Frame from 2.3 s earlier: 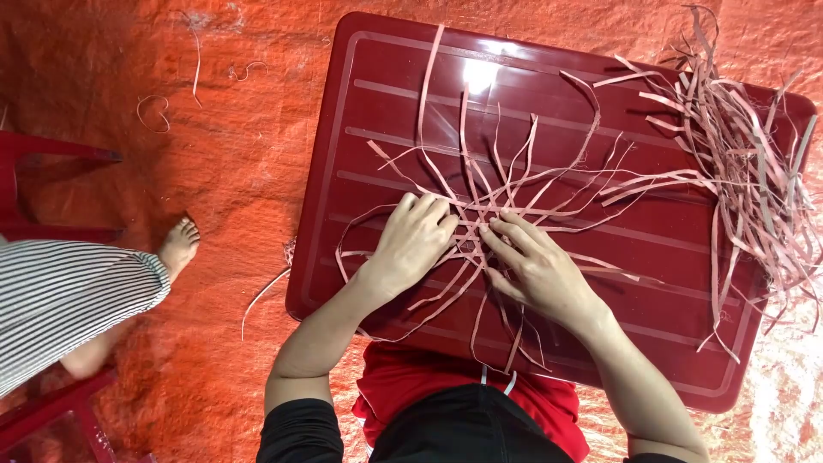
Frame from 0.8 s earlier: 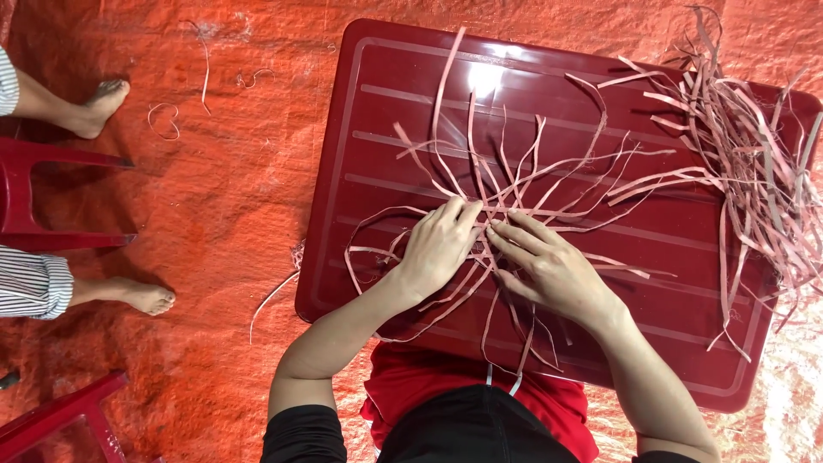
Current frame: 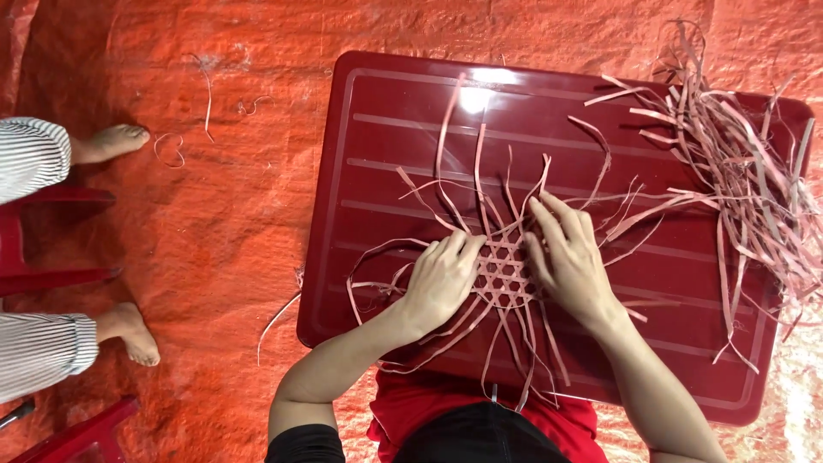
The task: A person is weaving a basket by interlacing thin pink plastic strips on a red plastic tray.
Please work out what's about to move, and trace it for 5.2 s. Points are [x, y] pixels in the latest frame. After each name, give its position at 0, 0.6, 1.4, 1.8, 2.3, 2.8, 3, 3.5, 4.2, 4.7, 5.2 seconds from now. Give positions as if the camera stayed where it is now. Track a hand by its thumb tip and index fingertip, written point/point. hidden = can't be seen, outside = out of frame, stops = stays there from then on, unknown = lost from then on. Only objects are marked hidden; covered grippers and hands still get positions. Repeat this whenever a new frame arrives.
left hand: [473, 264]/[482, 244] [475, 260]/[482, 240] [483, 237]/[501, 221] [483, 233]/[487, 229] [475, 235]/[484, 232] [471, 237]/[483, 232] [469, 238]/[483, 233] [472, 237]/[484, 231] [463, 238]/[483, 225] [457, 239]/[470, 221] [478, 277]/[498, 251]
right hand: [527, 236]/[532, 201] [529, 223]/[531, 219] [525, 228]/[523, 221] [521, 229]/[520, 225] [524, 230]/[524, 226] [527, 228]/[528, 226] [527, 227]/[530, 226] [524, 231]/[522, 224] [529, 239]/[524, 224] [511, 245]/[524, 219] [509, 246]/[524, 211]

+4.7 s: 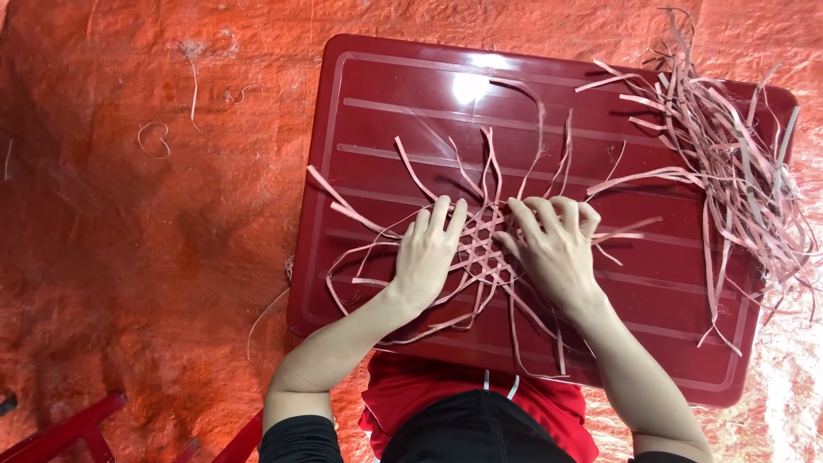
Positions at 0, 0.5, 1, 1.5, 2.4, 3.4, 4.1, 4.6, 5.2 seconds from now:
pink woven lattice basket base: [482, 246] [490, 247] [489, 246] [490, 246] [488, 247] [479, 262] [479, 267] [479, 267] [465, 243]
left hand: [447, 224]/[459, 206] [467, 262]/[487, 235] [467, 284]/[489, 247] [470, 275]/[486, 251] [455, 269]/[485, 248] [462, 228]/[467, 227] [478, 229]/[476, 226] [476, 230]/[473, 228] [464, 209]/[455, 209]
right hand: [501, 229]/[513, 203] [499, 231]/[513, 196] [495, 234]/[508, 197] [495, 234]/[505, 198] [496, 234]/[505, 198] [498, 234]/[498, 229] [500, 236]/[500, 236] [500, 237]/[500, 235] [500, 250]/[490, 236]

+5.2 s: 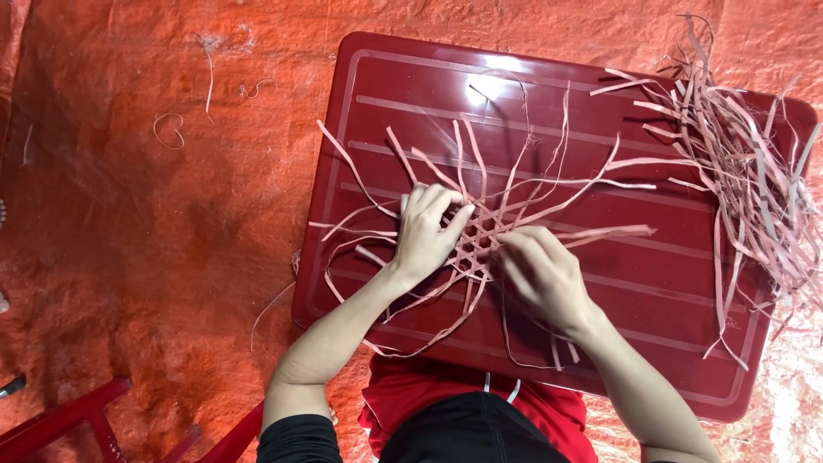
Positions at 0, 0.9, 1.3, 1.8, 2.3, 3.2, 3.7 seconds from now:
pink woven lattice basket base: [472, 243] [491, 271] [489, 272] [484, 266] [487, 265] [483, 266] [480, 263]
left hand: [472, 209]/[463, 209] [497, 235]/[491, 228] [487, 231]/[476, 234] [480, 226]/[467, 227] [478, 229]/[469, 225] [473, 224]/[460, 223] [462, 204]/[453, 177]
right hand: [507, 252]/[497, 237] [512, 230]/[507, 217] [507, 227]/[511, 227] [490, 242]/[494, 243] [519, 226]/[517, 203] [520, 237]/[517, 237] [519, 237]/[517, 237]

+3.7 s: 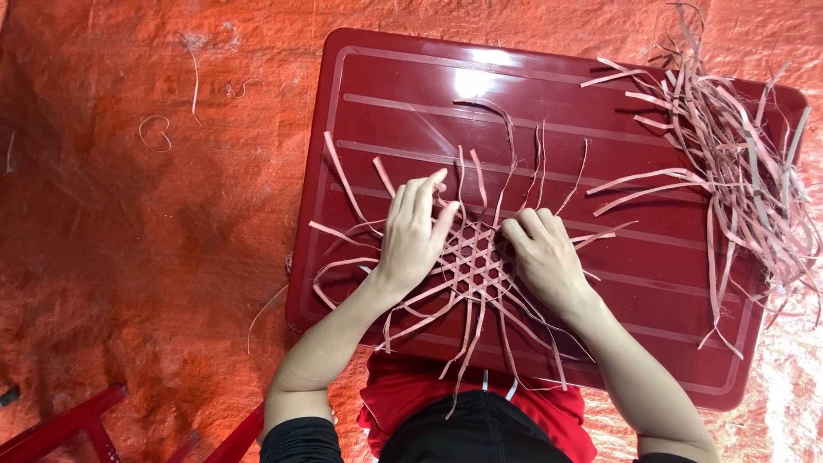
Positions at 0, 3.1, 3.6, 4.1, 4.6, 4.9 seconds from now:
left hand: [454, 202]/[444, 175] [488, 259]/[471, 231] [488, 249]/[463, 225] [493, 251]/[469, 220] [495, 245]/[475, 220] [458, 233]/[469, 219]

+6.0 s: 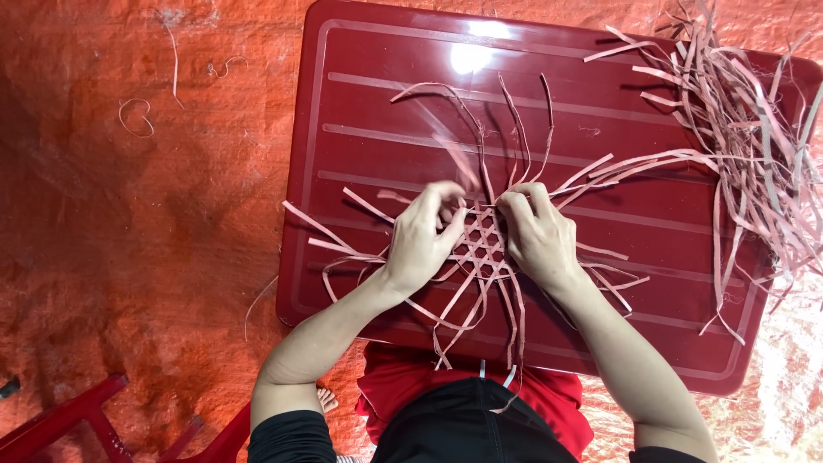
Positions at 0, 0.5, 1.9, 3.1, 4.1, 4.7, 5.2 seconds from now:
left hand: [462, 214]/[456, 193] [458, 216]/[448, 215] [464, 211]/[461, 181] [407, 226]/[400, 207] [484, 227]/[471, 208] [481, 224]/[480, 196] [484, 231]/[497, 205]
right hand: [501, 204]/[499, 204] [501, 205]/[499, 205] [502, 206]/[500, 206] [503, 209]/[500, 209] [503, 207]/[501, 205] [509, 204]/[505, 203] [506, 223]/[507, 209]

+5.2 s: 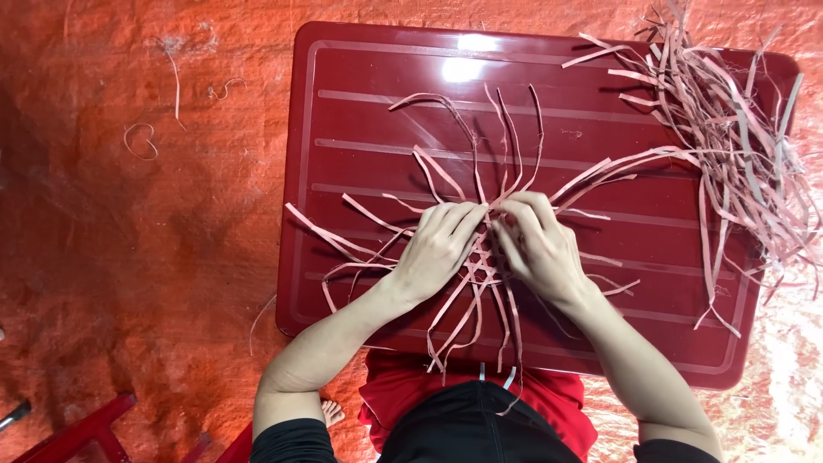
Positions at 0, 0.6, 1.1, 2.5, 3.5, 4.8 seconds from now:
pink woven lattice basket base: [478, 250] [456, 248] [467, 251] [472, 256] stops
left hand: [475, 234]/[485, 208] [454, 218]/[455, 204] [457, 223]/[460, 216] [470, 251]/[466, 216] [471, 244]/[465, 222] [473, 251]/[474, 215]
right hand: [494, 225]/[494, 212] [467, 250]/[464, 244] [512, 209]/[498, 183] [509, 217]/[500, 212] [505, 240]/[498, 230] [488, 222]/[500, 217]

